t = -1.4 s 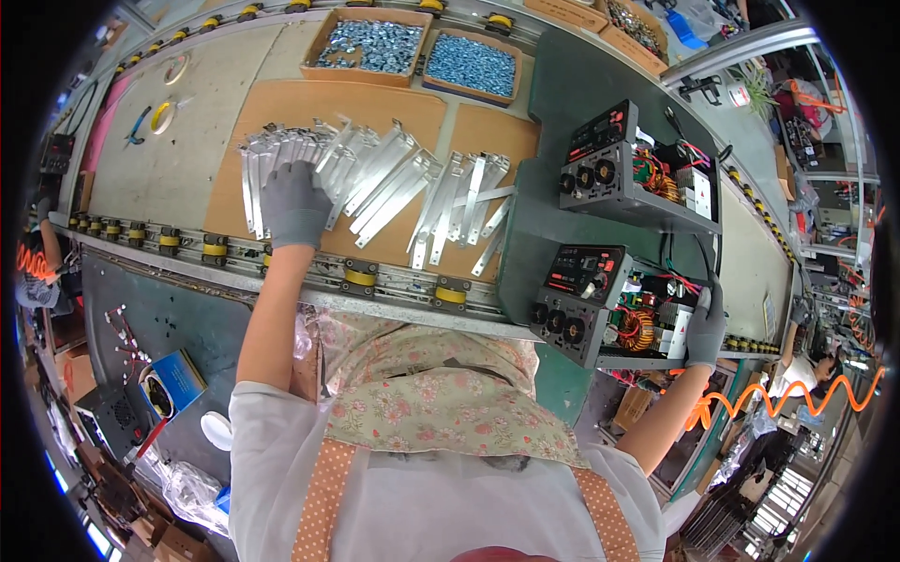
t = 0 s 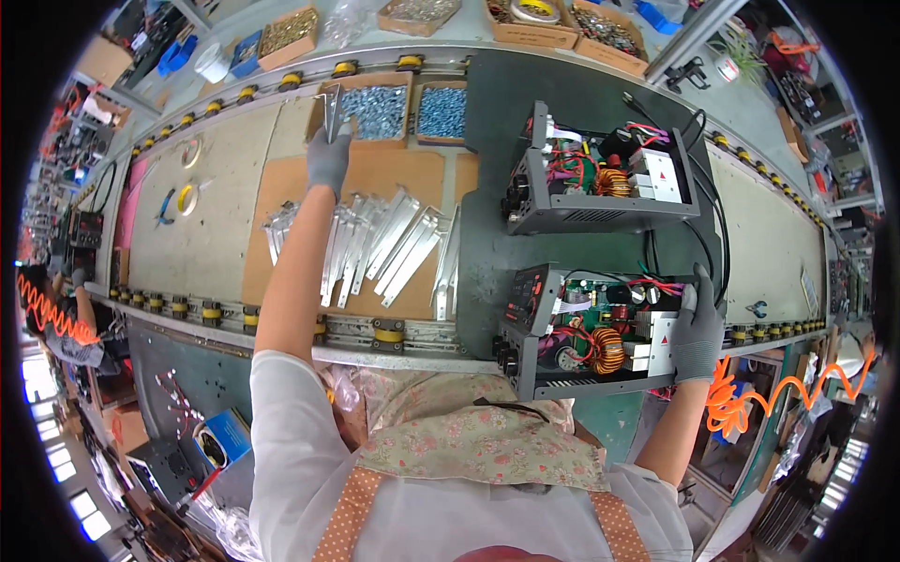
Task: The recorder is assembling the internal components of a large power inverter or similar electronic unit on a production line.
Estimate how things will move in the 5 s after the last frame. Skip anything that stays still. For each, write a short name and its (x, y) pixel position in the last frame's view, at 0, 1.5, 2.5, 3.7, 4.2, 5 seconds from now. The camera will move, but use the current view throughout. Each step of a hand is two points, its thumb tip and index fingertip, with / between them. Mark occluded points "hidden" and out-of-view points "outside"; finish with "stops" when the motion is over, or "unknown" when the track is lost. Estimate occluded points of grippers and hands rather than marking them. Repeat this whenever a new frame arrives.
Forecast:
open black inverter chassis: (598, 332) (599, 341) (608, 340) (523, 337) stops
open black inverter chassis: (602, 171) (610, 182) (612, 175) (528, 160) stops
dark green conveyor pallet: (584, 246) (602, 250) (603, 240) (575, 222) stops
bent silver metal strip: (335, 115) (354, 109) (484, 65) (518, 220) (506, 234) (586, 305)
bent silver metal strip: (328, 115) (350, 107) (479, 65) (504, 211) (428, 228) (489, 265)
small silver bolt: hidden hidden hidden hidden (563, 232) (658, 289)
left hand: (347, 131)/(345, 134) (353, 127)/(342, 128) (505, 89)/(491, 84) (549, 321)/(516, 288) (445, 308)/(463, 269) (520, 347)/(520, 318)
right hand: (694, 288)/(702, 266) (693, 294)/(704, 273) (695, 293)/(705, 267) (535, 324)/(542, 300) (568, 261)/(555, 217) (644, 348)/(617, 267)

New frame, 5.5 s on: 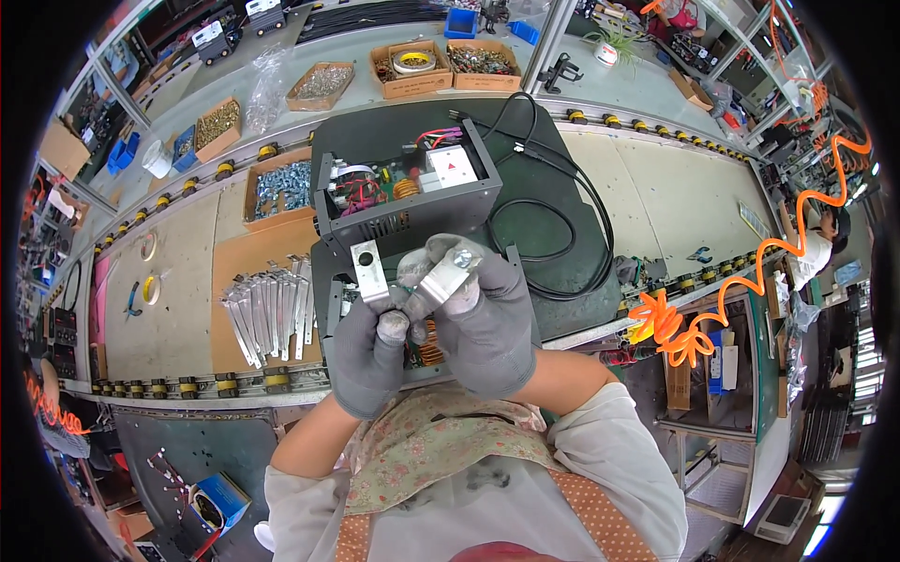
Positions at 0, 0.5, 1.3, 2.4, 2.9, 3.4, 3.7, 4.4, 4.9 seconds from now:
bent silver metal strip: (437, 285) (444, 311) (352, 295) hidden hidden (366, 380) stops
bent silver metal strip: (373, 281) (382, 303) (231, 357) (250, 362) (264, 365) (250, 369) stops
small silver bolt: (463, 259) (467, 287) (418, 218) hidden hidden hidden hidden hidden hidden
left hand: (399, 324)/(408, 296) (396, 326)/(406, 294) (274, 361)/(288, 330) (287, 359)/(300, 342) (295, 362)/(304, 348) (288, 362)/(295, 341) stops
right hand: (451, 286)/(415, 245) (454, 319)/(426, 279) (406, 281)/(372, 222) (369, 368)/(370, 365) (368, 370)/(382, 362) (377, 366)/(371, 364) (380, 365)/(374, 363) (365, 369)/(374, 364) (377, 363)/(378, 361)

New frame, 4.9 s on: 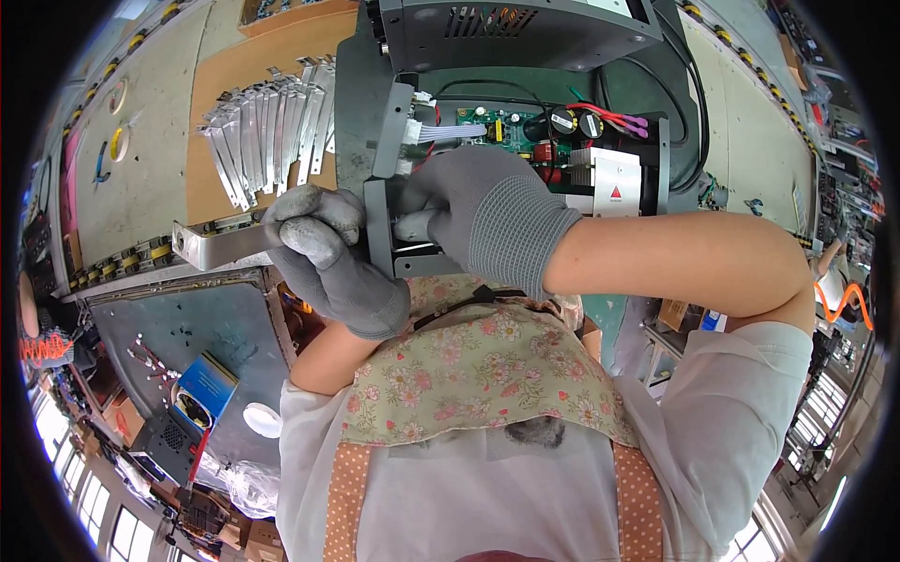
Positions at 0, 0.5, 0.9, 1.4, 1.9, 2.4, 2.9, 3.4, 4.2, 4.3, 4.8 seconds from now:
bent silver metal strip: (416, 247) (415, 244) (413, 244) (415, 247) (415, 235) (432, 233) (508, 226) stops
bent silver metal strip: (225, 247) (224, 243) (225, 242) (227, 240) (230, 231) (234, 194) (222, 74) (291, 3) outside outside outside
left hand: (294, 232)/(311, 189) (293, 231)/(308, 181) (292, 224)/(307, 182) (293, 228)/(311, 179) (297, 221)/(314, 173) (285, 197)/(309, 162) (252, 66)/(266, 57) outside outside outside (621, 159)/(511, 37)
right hand: (431, 218)/(427, 213) (416, 216)/(428, 212) (424, 209)/(429, 208) (431, 218)/(425, 210) (425, 209)/(435, 201) (478, 231)/(463, 214) (565, 103)/(558, 74) (607, 93)/(598, 78) (584, 73)/(587, 49) (579, 80)/(597, 26) (572, 147)/(583, 96)

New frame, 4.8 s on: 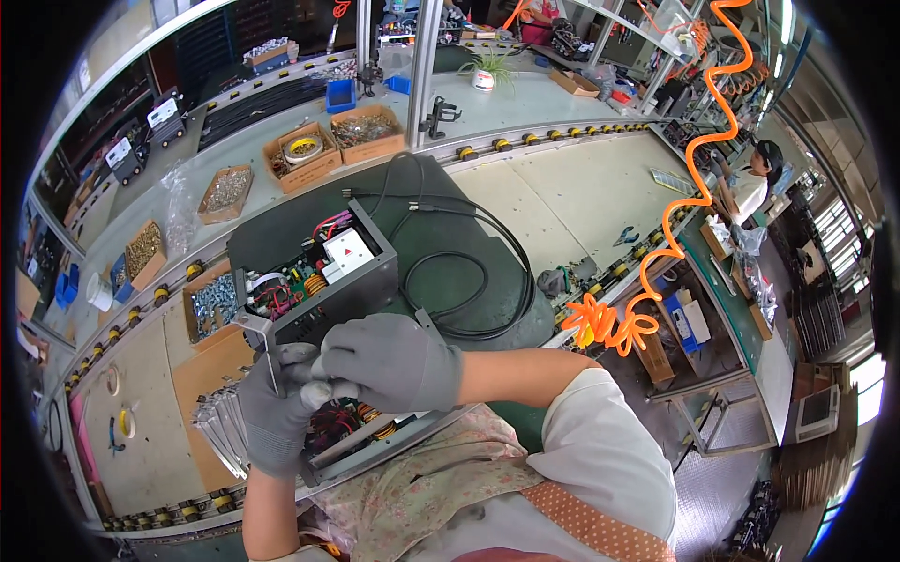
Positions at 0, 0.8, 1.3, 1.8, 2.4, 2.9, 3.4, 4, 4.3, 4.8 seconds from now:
bent silver metal strip: (269, 351) (294, 337) (308, 346) (304, 344) (300, 356) (269, 298) (275, 323) (282, 352) (286, 348) (294, 340)
small silver bolt: hidden (327, 312) (311, 327) (306, 326) (292, 340) hidden hidden hidden hidden hidden
left hand: (326, 393)/(300, 348) (296, 379)/(323, 369) (305, 392)/(337, 381) (302, 382)/(334, 374) (315, 385)/(346, 373) (287, 354)/(229, 327) (305, 353)/(258, 330) (310, 357)/(257, 338) (318, 357)/(256, 335) (317, 352)/(253, 326)
right hand: (342, 388)/(318, 370) (333, 326)/(326, 305) (316, 342)/(301, 325) (314, 340)/(303, 322) (300, 346)/(286, 348) (264, 293)/(267, 288) (280, 332)/(286, 329) (283, 338)/(290, 337) (280, 340)/(287, 334) (276, 339)/(286, 336)

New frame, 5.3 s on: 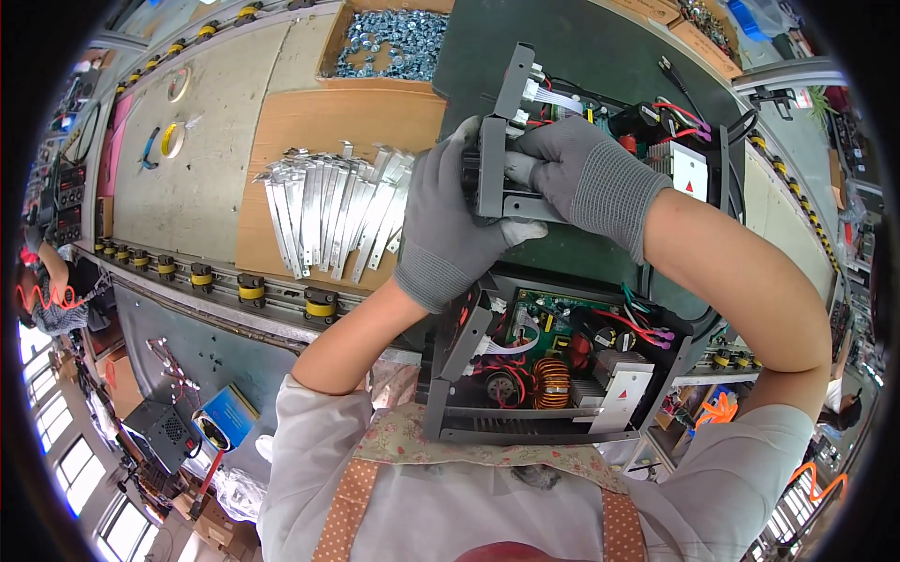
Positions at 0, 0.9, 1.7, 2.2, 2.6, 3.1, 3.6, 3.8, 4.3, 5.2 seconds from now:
bent silver metal strip: (523, 195) (507, 198) hidden hidden hidden hidden hidden hidden (488, 207) (488, 205)
left hand: (543, 238)/(465, 127) (530, 240)/(461, 136) (549, 239)/(467, 128) (547, 238)/(463, 126) (550, 238)/(468, 125) (554, 239)/(471, 127) (551, 243)/(470, 129) (544, 241)/(468, 132) (521, 244)/(452, 153) (518, 239)/(453, 156)
right hand: (498, 164)/(509, 168) (503, 182)/(509, 183) (522, 182)/(502, 168) (522, 182)/(522, 172) (512, 173)/(518, 170) (522, 161)/(527, 160) (516, 177)/(520, 179) (515, 179)/(519, 177) (518, 188)/(517, 182) (517, 180)/(511, 178)

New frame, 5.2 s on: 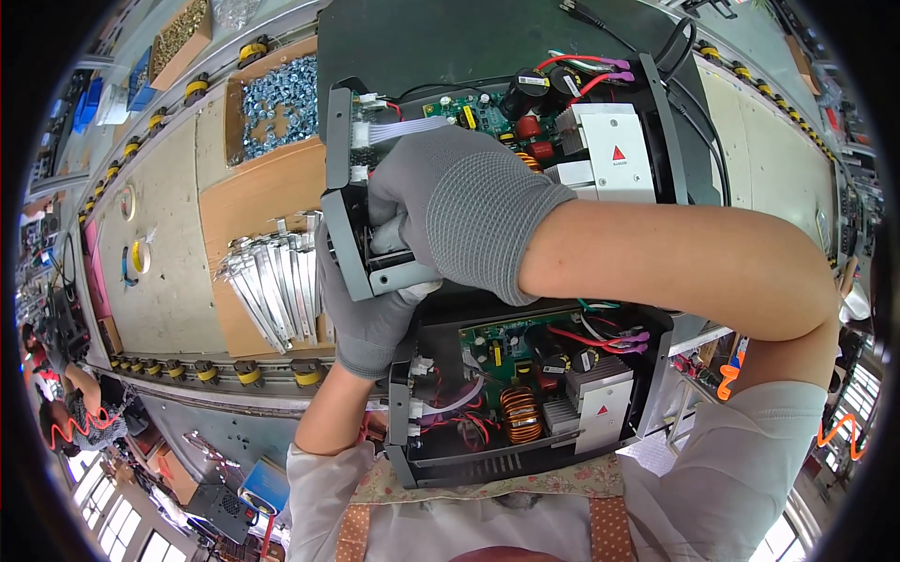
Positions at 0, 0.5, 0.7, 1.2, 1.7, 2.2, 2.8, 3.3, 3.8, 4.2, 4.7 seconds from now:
open black inverter chassis: (523, 391) (523, 391) (523, 391) (523, 391) (523, 391) (523, 391) (523, 391) (523, 391) (523, 391) (521, 360) (622, 297)
open black inverter chassis: (506, 155) (506, 155) (506, 155) (506, 155) (506, 155) (506, 155) (506, 155) (506, 155) (506, 155) (503, 152) (621, 135)
dark green conveyor pallet: (520, 239) (520, 239) (520, 239) (520, 239) (520, 239) (520, 239) (520, 239) (520, 239) (520, 239) (530, 224) (600, 216)
bent silver metal strip: (392, 259) (391, 252) (389, 253) (391, 256) (392, 252) (400, 235) (414, 198) (417, 213) (404, 189) (468, 232) (468, 232)
left hand: (441, 278)/(355, 212) (446, 281)/(354, 211) (446, 278)/(352, 210) (442, 281)/(352, 212) (445, 280)/(355, 207) (403, 304)/(345, 209) (339, 331)/(306, 279) (379, 351)/(391, 297) (368, 333)/(374, 291) (396, 342)/(359, 309) (483, 330)/(462, 288)
right hand: (411, 222)/(411, 217) (421, 234)/(430, 225) (396, 231)/(418, 219) (408, 232)/(418, 229) (405, 249)/(410, 225) (406, 217)/(423, 212) (419, 190)/(429, 178) (429, 223)/(431, 203) (416, 180)/(415, 167) (631, 296)/(633, 267) (736, 332)/(715, 302)

